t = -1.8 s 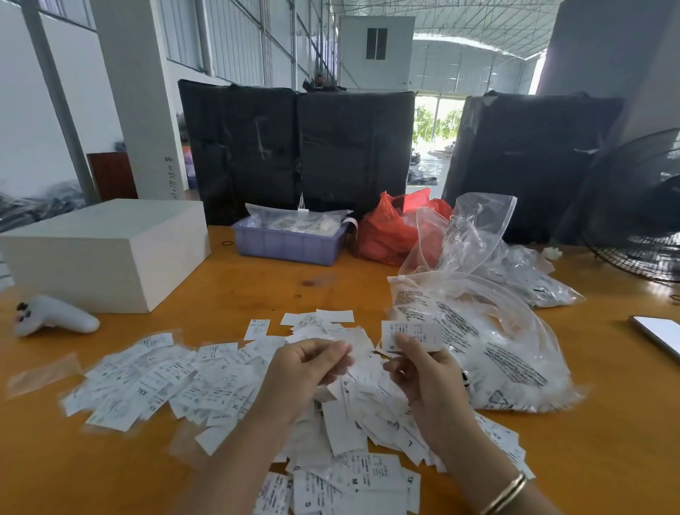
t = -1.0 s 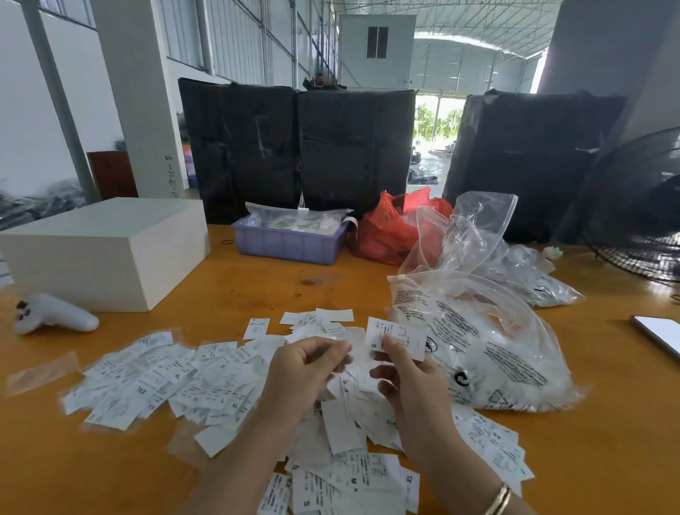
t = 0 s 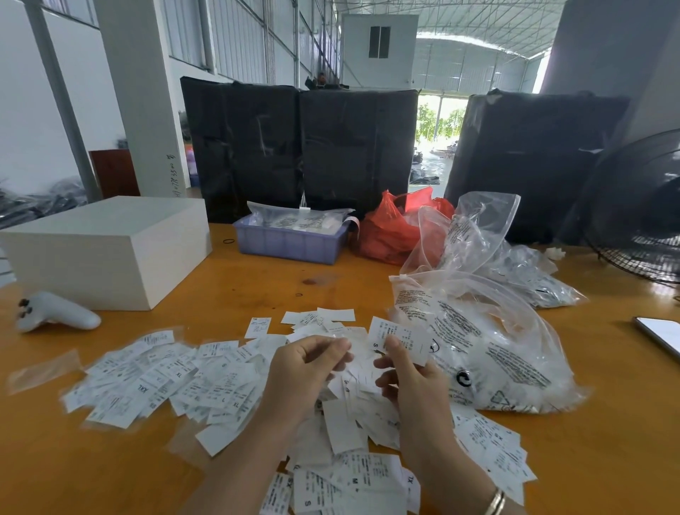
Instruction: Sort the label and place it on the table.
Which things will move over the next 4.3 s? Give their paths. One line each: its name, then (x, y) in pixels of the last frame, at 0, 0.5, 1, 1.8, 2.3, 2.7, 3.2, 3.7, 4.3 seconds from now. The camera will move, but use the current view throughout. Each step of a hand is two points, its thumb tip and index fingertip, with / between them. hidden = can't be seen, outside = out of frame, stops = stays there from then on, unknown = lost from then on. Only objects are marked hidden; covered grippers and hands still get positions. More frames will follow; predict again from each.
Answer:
white printed label: (399, 340) (394, 342) (383, 343) (401, 333) (397, 336) (375, 353) (366, 359) (343, 384) hidden
small clear plastic sleeve: (341, 362) (343, 363) (342, 374) (335, 370) (336, 370) (337, 369) (340, 373) (343, 382) hidden
left hand: (345, 336)/(349, 343) (345, 345)/(350, 341) (351, 362)/(349, 364) (342, 345)/(349, 349) (343, 347)/(348, 354) (344, 346)/(348, 354) (351, 362)/(352, 344) (353, 363)/(354, 357) (231, 348)/(219, 327)
right hand: (386, 336)/(377, 351) (378, 341)/(370, 349) (368, 348)/(361, 357) (394, 335)/(382, 348) (390, 336)/(376, 357) (367, 353)/(364, 378) (379, 345)/(375, 353) (356, 360)/(352, 359) (493, 337)/(488, 315)

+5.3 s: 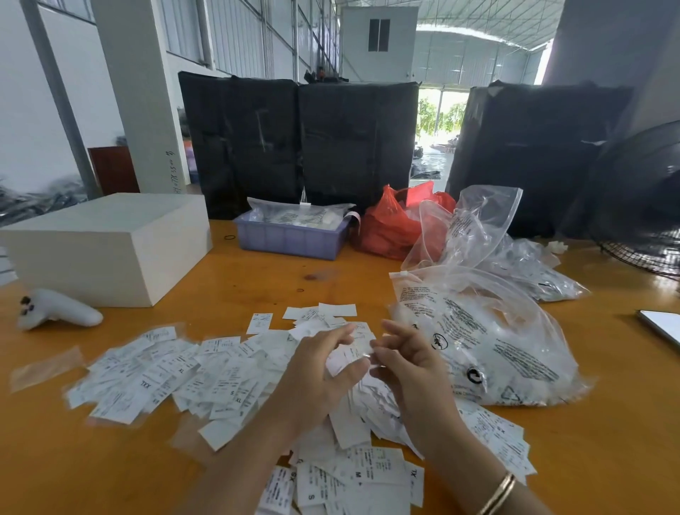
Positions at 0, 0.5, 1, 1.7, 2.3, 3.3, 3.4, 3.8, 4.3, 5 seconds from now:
small clear plastic sleeve: (351, 356) (354, 364) (319, 328) (322, 327) (342, 354) (342, 362) (344, 364) (342, 368) stops
white printed label: hidden hidden hidden (378, 363) (371, 354) (390, 349) (390, 344) (386, 336) (387, 336) (378, 343)
left hand: (369, 358)/(363, 322) (352, 362)/(360, 359) (313, 330)/(316, 332) (326, 325)/(331, 329) (370, 363)/(356, 329) (351, 346)/(350, 346) (355, 351)/(354, 352) (360, 361)/(351, 358) (354, 360)/(345, 355) (351, 353)/(350, 355)
right hand: (376, 351)/(377, 325) (371, 348)/(376, 318) (356, 374)/(351, 364) (391, 350)/(387, 339) (364, 353)/(354, 343) (387, 349)/(382, 345) (385, 349)/(380, 347) (393, 350)/(383, 325) (380, 348)/(386, 314) (377, 352)/(378, 317)

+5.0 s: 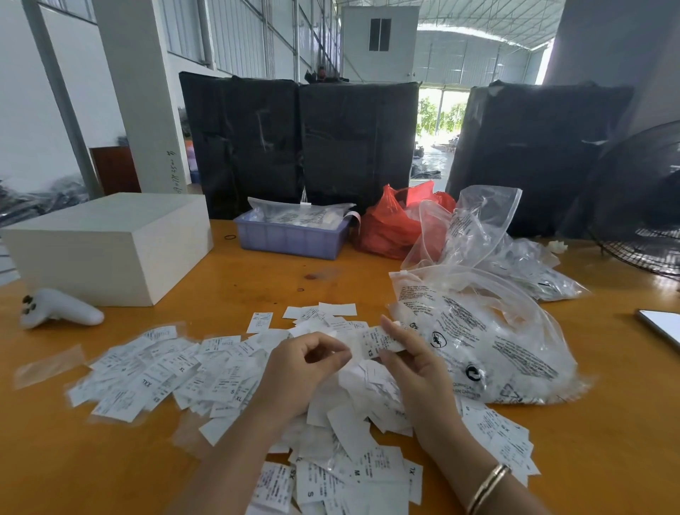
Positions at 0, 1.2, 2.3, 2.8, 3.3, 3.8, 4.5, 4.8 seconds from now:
white printed label: (377, 342) (386, 337) (353, 366) (347, 372) hidden hidden hidden hidden
left hand: (350, 352)/(349, 353) (351, 358)/(345, 359) (352, 349)/(359, 351) (354, 348)/(350, 343) (245, 351)/(236, 334) (310, 346)/(313, 338) (319, 353)/(323, 345) (325, 349)/(326, 341)
right hand: (376, 351)/(377, 316) (379, 350)/(384, 313) (365, 356)/(364, 353) (364, 355)/(362, 335) (464, 307)/(454, 290) (481, 338)/(468, 316) (467, 325)/(459, 300) (426, 316)/(416, 299)

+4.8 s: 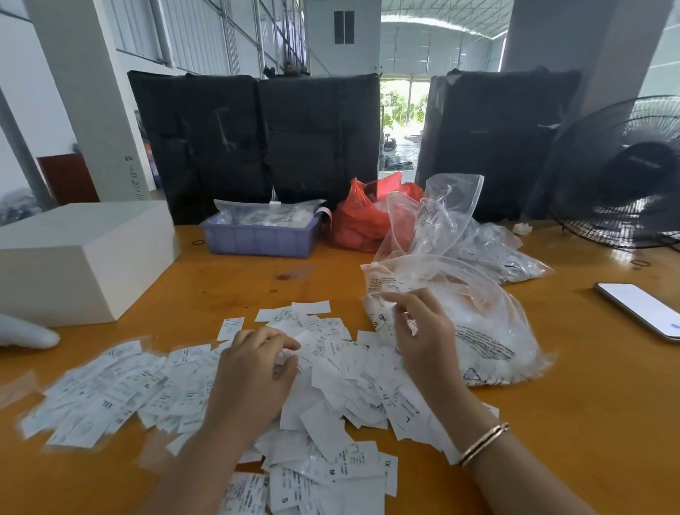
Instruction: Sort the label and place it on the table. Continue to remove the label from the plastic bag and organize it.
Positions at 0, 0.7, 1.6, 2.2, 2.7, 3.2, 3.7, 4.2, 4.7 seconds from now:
small clear plastic sleeve: (391, 303) (322, 363) (316, 356) (318, 358) (300, 348) (299, 346) (295, 343) (316, 340) (321, 367)
white printed label: hidden hidden hidden hidden hidden hidden (352, 339) (352, 334) (369, 320)
left hand: (296, 350)/(297, 342) (320, 365)/(314, 370) (321, 353)/(325, 334) (322, 354)/(316, 359) (293, 331)/(302, 338) (288, 339)/(280, 327) (276, 339)/(293, 330) (311, 344)/(310, 353) (335, 359)/(333, 353)
right hand: (394, 308)/(382, 292) (322, 359)/(325, 355) (342, 348)/(329, 324) (334, 351)/(326, 323) (350, 336)/(337, 323) (334, 351)/(328, 332) (362, 324)/(355, 324) (350, 335)/(344, 302) (368, 316)/(368, 311)

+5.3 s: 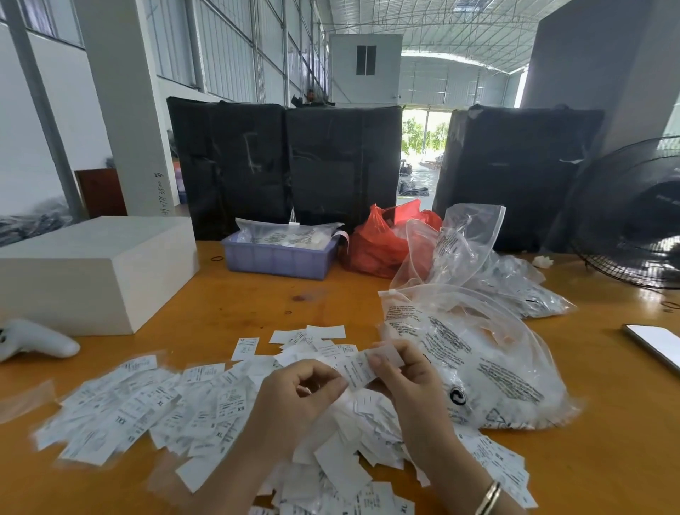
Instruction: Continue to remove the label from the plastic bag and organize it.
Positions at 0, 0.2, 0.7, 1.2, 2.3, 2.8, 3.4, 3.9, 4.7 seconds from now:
white printed label: (373, 364) (370, 369) (363, 381) (331, 394) hidden hidden hidden hidden hidden
small clear plastic sleeve: hidden hidden hidden hidden (397, 346) (334, 389) (311, 367) (308, 364) (316, 358)
left hand: (344, 381)/(344, 389) (340, 380)/(345, 386) (344, 384)/(348, 385) (331, 371)/(335, 371) (325, 363)/(324, 346) (333, 384)/(332, 390) (298, 357)/(300, 340) (305, 365)/(300, 342) (310, 357)/(313, 344)
right hand: (369, 359)/(367, 359) (368, 361)/(362, 362) (355, 372)/(348, 375) (343, 383)/(333, 381) (394, 348)/(386, 344) (349, 382)/(349, 353) (357, 394)/(352, 396) (328, 386)/(333, 386) (321, 396)/(316, 369)

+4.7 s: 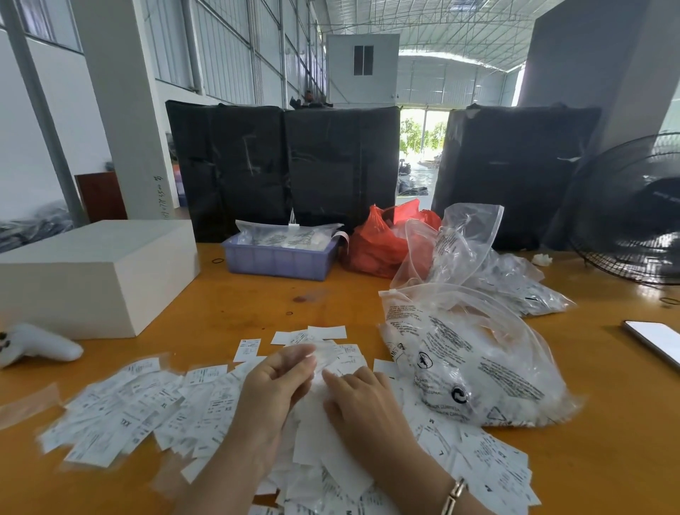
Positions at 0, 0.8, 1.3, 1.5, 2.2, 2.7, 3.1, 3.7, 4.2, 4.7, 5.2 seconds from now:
small clear plastic sleeve: (318, 358) (322, 363) (326, 366) (327, 366) (331, 377) (322, 378) stops
white printed label: hidden (357, 353) (366, 356) (361, 363) (342, 385) (367, 358) (371, 356) (349, 373) (360, 365) (372, 356) (362, 364)
left hand: (312, 358)/(315, 345) (322, 361)/(323, 346) (323, 361)/(323, 347) (325, 360)/(325, 346) (327, 369)/(328, 362) (326, 360)/(328, 362) (326, 360)/(334, 362) (322, 360)/(329, 361) (325, 357)/(335, 360) (322, 356)/(334, 366) (325, 357)/(335, 367)
right hand: (323, 396)/(318, 369) (360, 364)/(356, 353) (366, 369)/(369, 345) (362, 372)/(365, 351) (344, 386)/(337, 364) (371, 365)/(375, 348) (375, 362)/(378, 349) (358, 373)/(356, 359) (366, 367)/(367, 354) (377, 364)/(380, 351) (367, 367)/(369, 356)

